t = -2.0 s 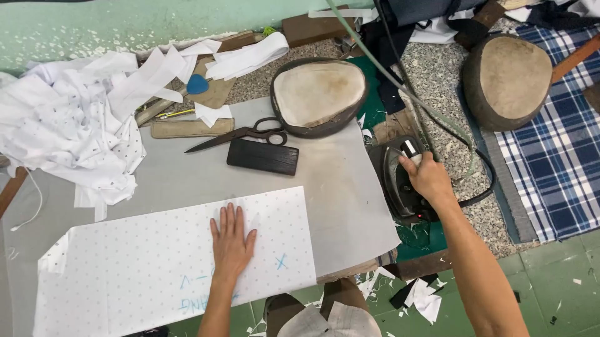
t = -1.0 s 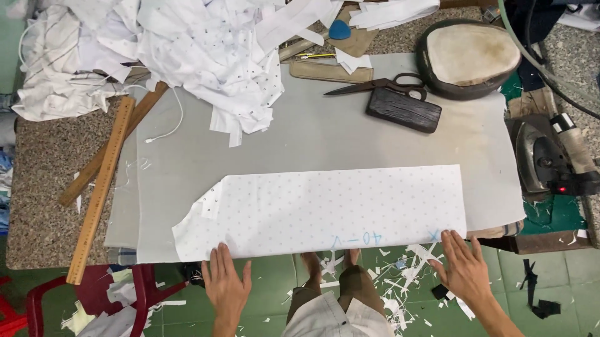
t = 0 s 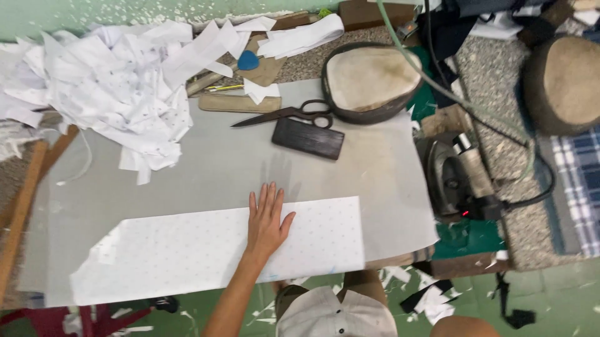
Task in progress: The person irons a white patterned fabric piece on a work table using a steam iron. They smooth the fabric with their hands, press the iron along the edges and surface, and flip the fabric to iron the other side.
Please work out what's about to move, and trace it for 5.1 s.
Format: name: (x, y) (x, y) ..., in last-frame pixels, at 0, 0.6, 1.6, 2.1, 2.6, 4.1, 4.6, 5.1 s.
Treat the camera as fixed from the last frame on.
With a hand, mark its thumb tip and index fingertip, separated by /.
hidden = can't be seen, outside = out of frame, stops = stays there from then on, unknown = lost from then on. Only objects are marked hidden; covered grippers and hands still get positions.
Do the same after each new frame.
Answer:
steam iron: (457, 180) (457, 177) (187, 238) (87, 233) (141, 238) (458, 167) (456, 168) (455, 174)
black rectangular block: (307, 139) (307, 139) (307, 139) (307, 139) (307, 139) (292, 149) (237, 152) (222, 134)
left hand: (294, 212)/(283, 190) (315, 164)/(299, 144) (97, 241)/(82, 232) (59, 270)/(36, 265) (73, 266)/(44, 262) (326, 173)/(318, 154) (273, 169)/(261, 151) (253, 153)/(239, 134)
right hand: outside (455, 166)/(468, 160) (162, 249)/(180, 231) (56, 239)/(78, 227) (110, 247)/(125, 236) (445, 155)/(462, 138) (369, 171)/(369, 152) (467, 200)/(482, 172)

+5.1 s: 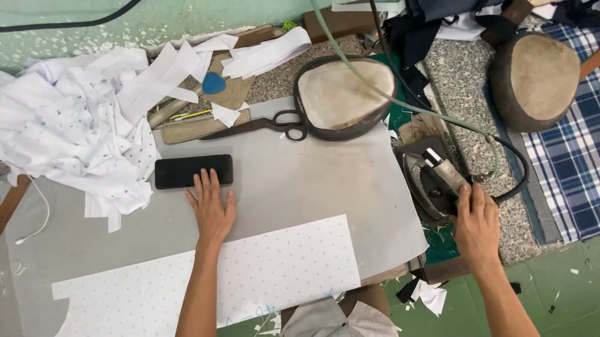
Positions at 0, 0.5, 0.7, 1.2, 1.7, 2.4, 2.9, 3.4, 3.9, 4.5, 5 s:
white patterned fabric piece: (216, 286) (216, 286) (216, 286) (216, 286) (199, 290) (191, 294) stops
steam iron: (439, 187) (442, 185) (442, 185) (442, 185) (442, 185) (442, 185) (442, 184) (443, 190) (398, 207) (392, 209) (387, 208)
left hand: (230, 191)/(212, 170) (247, 238)/(217, 236) (324, 245)/(292, 241) (349, 250)/(336, 246) (323, 232)/(315, 222) (352, 242)/(336, 224) (355, 244)/(338, 226) (361, 242)/(339, 223) (360, 239)/(338, 220) (359, 239)/(337, 220) (355, 239)/(331, 222)
right hand: (453, 213)/(466, 186) (362, 205)/(359, 202) (358, 191)/(351, 181) (343, 220)/(339, 214) (340, 223)/(336, 221) (407, 254)/(409, 219) (463, 209)/(464, 182) (452, 200)/(444, 174) (397, 223)/(387, 197) (389, 231)/(381, 201) (378, 228)/(381, 202)

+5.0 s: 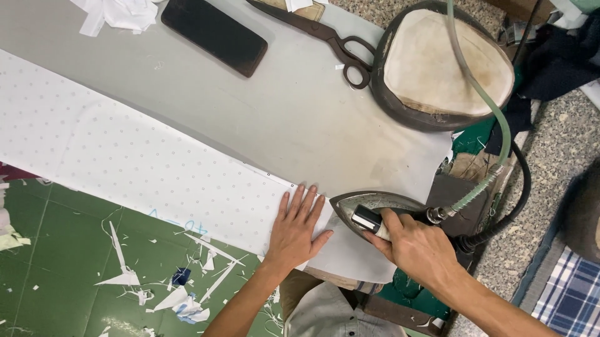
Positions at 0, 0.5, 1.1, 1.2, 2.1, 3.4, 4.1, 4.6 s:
steam iron: (389, 225) (384, 219) (370, 211) (365, 208) (341, 198) (288, 175) (288, 177) (246, 157)
left hand: (333, 230)/(322, 195) (294, 212)/(285, 183) (292, 209)/(284, 179) (292, 208)/(283, 178) (223, 179)/(217, 152) (219, 175)/(214, 148) (176, 158)/(170, 132) (178, 158)/(171, 131)
right hand: (365, 237)/(388, 214) (364, 236)/(384, 213) (350, 230)/(369, 205) (346, 228)/(364, 201) (324, 213)/(343, 189) (265, 191)/(287, 164) (269, 191)/(287, 165) (223, 170)/(246, 148)

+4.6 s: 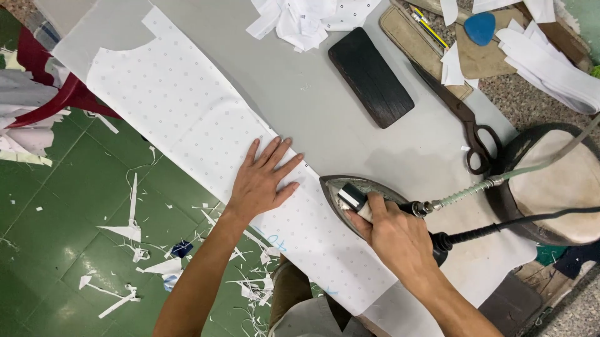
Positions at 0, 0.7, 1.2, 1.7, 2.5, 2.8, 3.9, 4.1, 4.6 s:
steam iron: (375, 212) (362, 198) (367, 196) (369, 210) (359, 208) (360, 205) (355, 194) stops
black rectangular block: (370, 78) (370, 78) (363, 93) (268, 182) (401, 270) (394, 274) stops
left hand: (299, 181)/(302, 155) (331, 113)/(332, 78) (359, 114)/(390, 79) (267, 216)/(261, 171) (395, 272)/(415, 273) (330, 261)/(328, 253) (268, 154)/(275, 126) (250, 141)/(257, 115) (249, 134)/(256, 110)
right hand: (351, 216)/(374, 200) (331, 201)/(350, 186) (337, 206)/(347, 187) (342, 208)/(346, 175) (336, 207)/(340, 170) (335, 206)/(343, 168) (332, 204)/(345, 170) (331, 205)/(346, 172) (326, 203)/(348, 177)

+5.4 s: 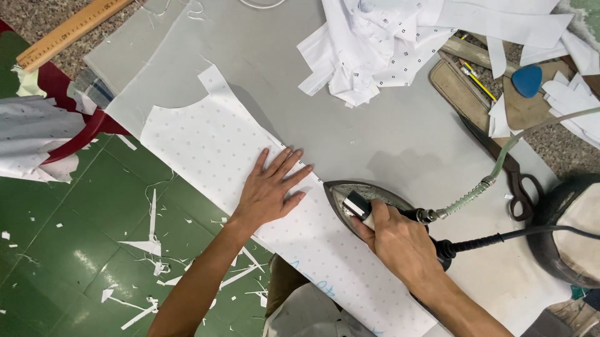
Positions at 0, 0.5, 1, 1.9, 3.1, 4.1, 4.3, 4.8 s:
steam iron: (380, 217) (380, 218) (374, 214) (352, 194) (332, 175) (335, 181) (333, 178) (331, 176)
left hand: (305, 190)/(312, 165) (269, 157)/(274, 133) (268, 155)/(272, 131) (252, 141)/(254, 117) (251, 141)/(255, 112) (237, 139)/(230, 116) (236, 138)/(233, 126) (239, 105)/(233, 78)
right hand: (354, 222)/(376, 203) (356, 225)/(377, 202) (351, 223)/(374, 200) (327, 200)/(350, 185) (308, 187)/(327, 155) (314, 189)/(330, 159) (313, 190)/(328, 163) (311, 189)/(327, 158)

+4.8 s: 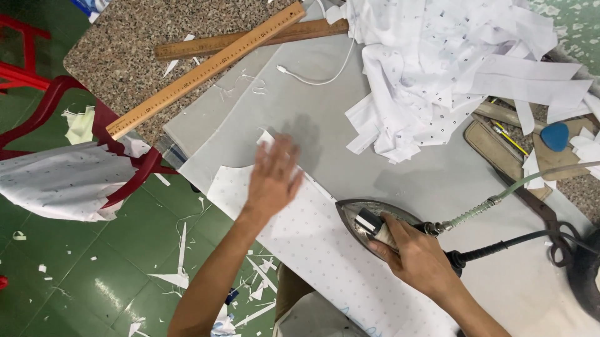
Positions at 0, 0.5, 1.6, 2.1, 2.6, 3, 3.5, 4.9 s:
steam iron: (389, 233) (389, 232) (371, 214) (369, 214) (349, 194) (344, 193) (341, 191) (301, 160)
left hand: (303, 170)/(298, 147) (298, 190)/(303, 167) (288, 178)/(290, 154) (283, 175)/(287, 153) (285, 177)/(289, 154) (273, 169)/(277, 145) (273, 169)/(276, 145) (255, 155)/(254, 133)
right hand: (372, 245)/(383, 215) (372, 244)/(380, 213) (350, 222)/(366, 201) (348, 223)/(365, 199) (326, 196)/(345, 184) (353, 235)/(354, 207) (319, 198)/(340, 179) (278, 155)/(301, 149)

